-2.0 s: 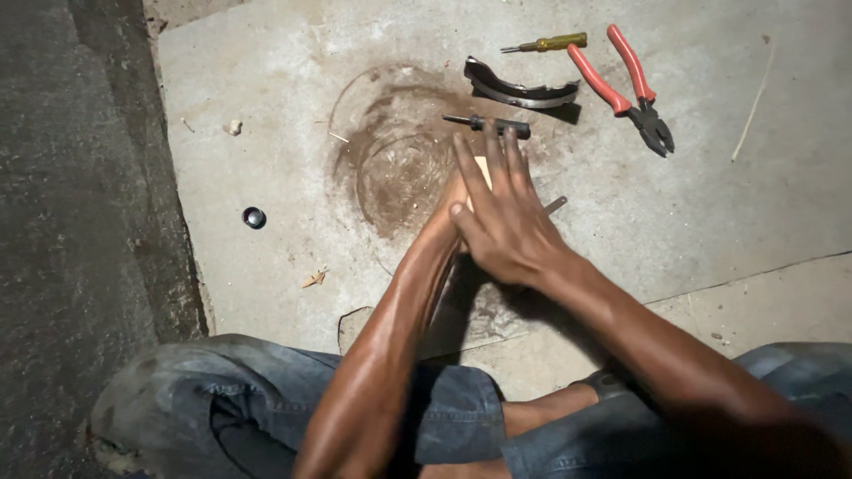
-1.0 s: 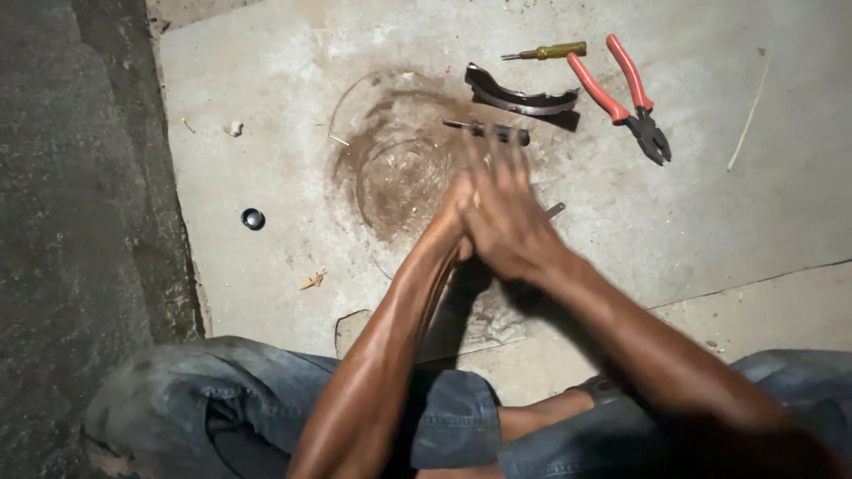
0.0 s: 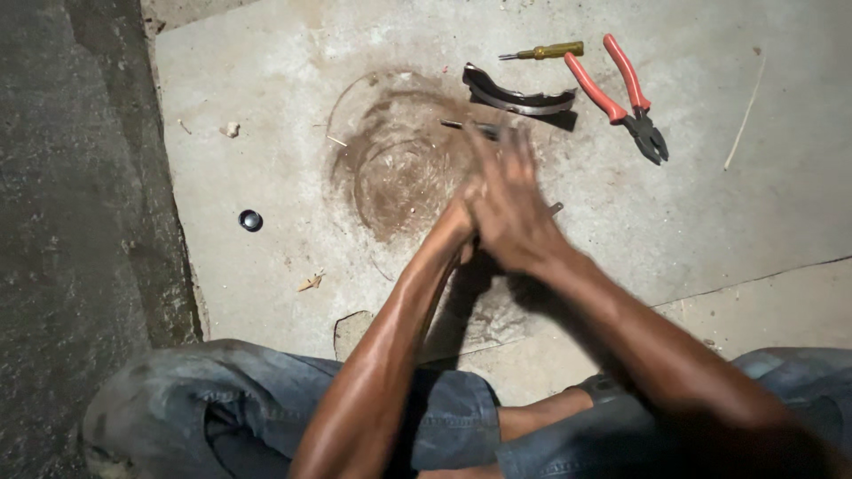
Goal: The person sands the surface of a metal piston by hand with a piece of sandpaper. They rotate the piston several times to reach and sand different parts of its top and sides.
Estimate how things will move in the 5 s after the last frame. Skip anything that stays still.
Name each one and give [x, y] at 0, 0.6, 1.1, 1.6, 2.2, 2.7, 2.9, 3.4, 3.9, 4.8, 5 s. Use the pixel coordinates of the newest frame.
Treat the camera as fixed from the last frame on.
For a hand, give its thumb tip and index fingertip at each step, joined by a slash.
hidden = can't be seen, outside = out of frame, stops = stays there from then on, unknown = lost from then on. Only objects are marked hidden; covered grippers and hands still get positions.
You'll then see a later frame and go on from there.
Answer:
metal piston: hidden [517, 223] [499, 228] [508, 227] [521, 225] [514, 210] [516, 231] [530, 249] [531, 246] [531, 240] [524, 226]
piece of beige sandpaper: hidden hidden [504, 185] [530, 189] [561, 193] [533, 221] [524, 230] [521, 228] [492, 251] [576, 175] [558, 175]
left hand: [488, 169]/[494, 156] [526, 178]/[529, 214] [507, 177]/[533, 192] [514, 181]/[529, 199] [524, 187]/[538, 218] [510, 168]/[532, 185] [513, 180]/[538, 203] [535, 200]/[537, 222] [528, 199]/[537, 199] [527, 203]/[551, 213] [514, 180]/[532, 195]
right hand: [473, 184]/[480, 121] [551, 122]/[566, 73] [483, 182]/[494, 143] [478, 188]/[491, 140] [538, 125]/[565, 135] [521, 136]/[531, 165] [504, 152]/[524, 172] [503, 159]/[520, 174] [496, 164]/[511, 172] [595, 85]/[601, 107] [587, 82]/[569, 123]

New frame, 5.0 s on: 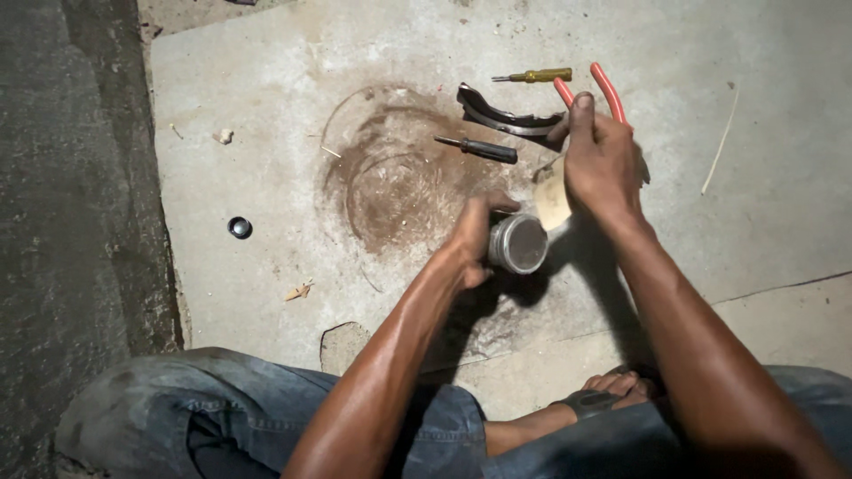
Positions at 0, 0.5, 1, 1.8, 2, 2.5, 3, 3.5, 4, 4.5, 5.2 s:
metal piston: [518, 245] [502, 240] [505, 241] [510, 243] [516, 256] [510, 252] [514, 247] [512, 241] [510, 235] [500, 231] [488, 225]
piece of beige sandpaper: [551, 196] [510, 227] [480, 245] [515, 225] [499, 235] [507, 230] [503, 225] [489, 256] [523, 224] [485, 258] [504, 241]
left hand: [509, 200]/[526, 215] [490, 195]/[519, 206] [515, 199]/[531, 207] [493, 194]/[523, 203] [484, 196]/[520, 200] [496, 195]/[522, 202] [493, 199]/[524, 200] [506, 200]/[517, 199] [497, 197]/[517, 201] [484, 186]/[518, 186] [483, 187]/[505, 187]
right hand: [579, 110]/[562, 146] [487, 180]/[507, 197] [474, 191]/[498, 194] [507, 165]/[521, 140] [492, 164]/[508, 129] [505, 166]/[515, 144] [509, 158]/[512, 141] [500, 185]/[497, 166] [510, 166]/[509, 141] [498, 182]/[505, 146] [501, 163]/[519, 133]

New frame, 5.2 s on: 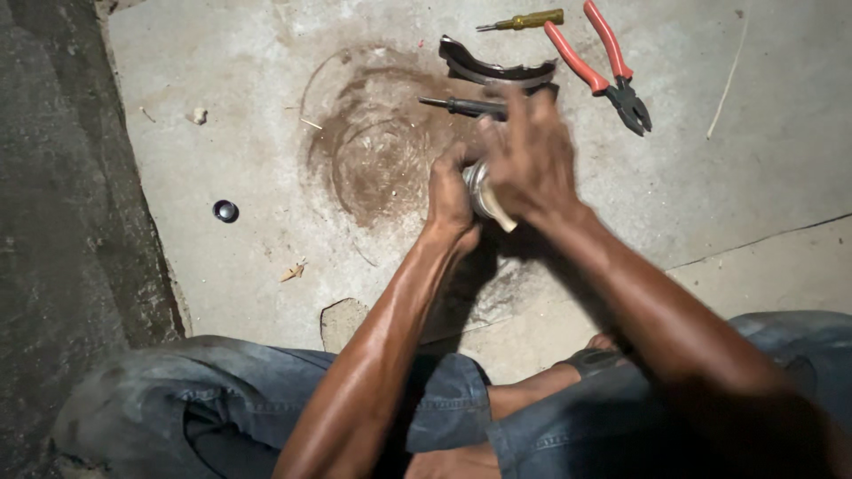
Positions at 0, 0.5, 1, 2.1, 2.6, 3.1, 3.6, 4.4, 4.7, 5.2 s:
metal piston: [479, 192] [477, 189] [492, 187] [467, 184] hidden hidden hidden [482, 201] [484, 195] [498, 199]
piece of beige sandpaper: [497, 206] [488, 224] [522, 175] [473, 189] [483, 147] [469, 164] hidden hidden hidden [496, 231]
left hand: [472, 151]/[496, 149] [479, 140]/[494, 146] [464, 144]/[500, 150] [460, 157]/[492, 150] [437, 155]/[483, 146] [442, 134]/[490, 131] [448, 154]/[486, 151] [460, 148]/[493, 151] [464, 150]/[489, 154] [501, 154]/[519, 162]
right hand: [489, 122]/[508, 88] [480, 124]/[501, 87] [524, 100]/[524, 92] [436, 209]/[467, 124] [452, 165]/[446, 110] [438, 187]/[425, 127] [451, 172]/[443, 118] [450, 160]/[451, 112] [471, 159]/[462, 110] [469, 156]/[465, 102]

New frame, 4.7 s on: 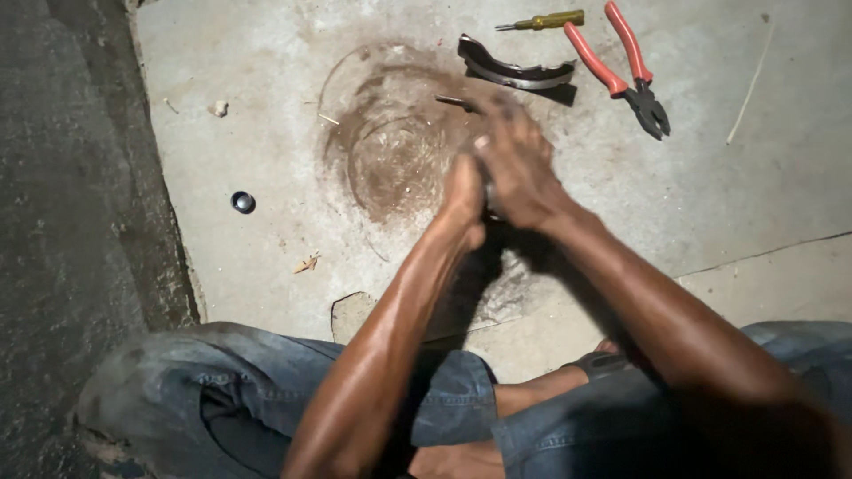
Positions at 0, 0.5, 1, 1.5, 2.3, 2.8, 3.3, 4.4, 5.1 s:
metal piston: [489, 196] [503, 200] [518, 205] [534, 211] [505, 215] [495, 203] [483, 200] [482, 196] [485, 209]
piece of beige sandpaper: hidden [499, 230] [508, 211] [534, 183] [513, 187] [520, 196] [507, 186] [507, 180] [509, 187]
left hand: [470, 152]/[495, 155] [506, 155]/[524, 163] [507, 165]/[528, 182] [509, 173]/[536, 189] [496, 163]/[528, 168] [490, 161]/[524, 187] [470, 158]/[507, 171] [467, 145]/[510, 162] [473, 151]/[508, 154]
right hand: [475, 160]/[468, 111] [473, 157]/[471, 103] [521, 125]/[506, 127] [549, 104]/[542, 83] [520, 97]/[534, 100] [508, 118]/[514, 130] [487, 174]/[503, 150] [475, 160]/[492, 142] [473, 166]/[487, 149]

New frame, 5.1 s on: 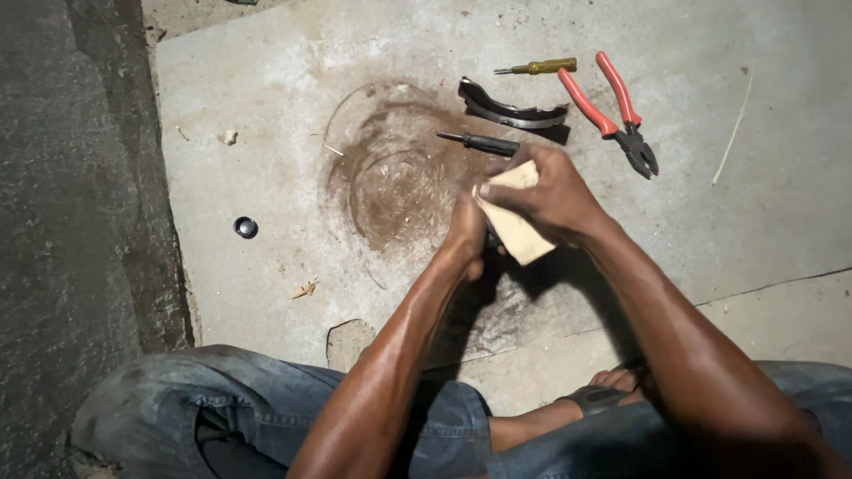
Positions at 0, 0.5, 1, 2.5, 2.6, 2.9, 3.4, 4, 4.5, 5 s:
metal piston: [491, 234] [494, 228] [507, 213] [523, 237] [522, 236] [520, 235] [516, 232] [503, 213] [515, 221] [504, 205]
piece of beige sandpaper: [515, 214] [515, 210] [560, 167] [529, 164] [500, 214] [511, 191] [520, 160] [529, 174] [528, 160] [588, 130]
left hand: [480, 177]/[514, 181] [487, 178]/[517, 198] [489, 179]/[515, 196] [506, 192]/[513, 224] [492, 186]/[521, 199] [496, 182]/[527, 187] [498, 185]/[523, 199] [482, 177]/[525, 185] [489, 176]/[529, 203] [477, 166]/[519, 186]
right hand: [481, 194]/[495, 177] [489, 188]/[503, 176] [554, 116]/[573, 122] [533, 151]/[539, 160] [528, 155]/[535, 162] [532, 145]/[540, 154] [539, 139]/[552, 147] [508, 181]/[538, 146] [493, 178]/[536, 143] [565, 128]/[612, 102]

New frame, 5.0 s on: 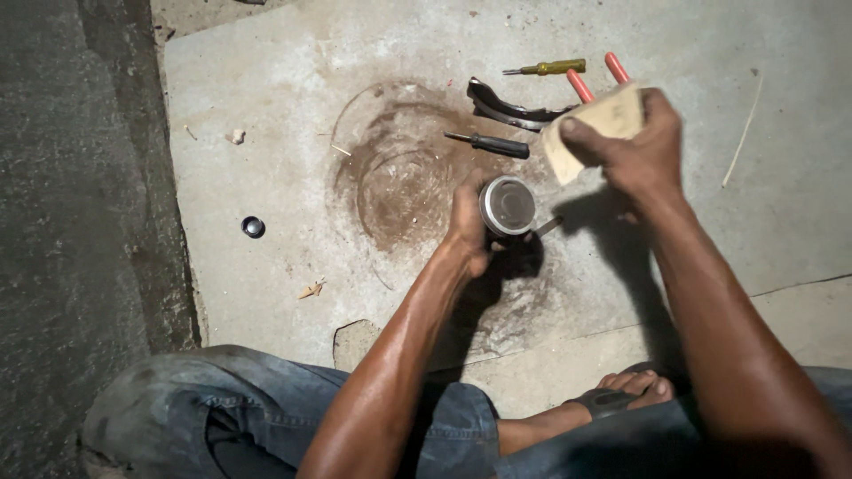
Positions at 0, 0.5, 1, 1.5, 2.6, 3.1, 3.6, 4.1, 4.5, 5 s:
metal piston: [507, 206] [490, 227] [501, 219] [511, 211] [538, 223] [518, 209] [531, 221] [517, 214] [535, 221] [524, 223]
piece of beige sandpaper: [592, 130] [500, 186] [517, 217] [533, 243] hidden [526, 249] [543, 248] hidden hidden hidden
left hand: [480, 167]/[522, 187] [469, 174]/[513, 176] [456, 168]/[481, 170] [478, 163]/[490, 161] [517, 191]/[523, 201] [510, 187]/[519, 199] [517, 184]/[534, 188] [501, 178]/[525, 172] [512, 190]/[531, 200] [508, 190]/[525, 193]
right hand: [569, 128]/[616, 102] [473, 194]/[491, 152] [490, 184]/[484, 153] [513, 162]/[506, 135] [543, 161]/[520, 140] [541, 160]/[521, 137] [533, 169]/[526, 139] [538, 160]/[525, 133] [552, 146]/[535, 147] [541, 163]/[532, 162]

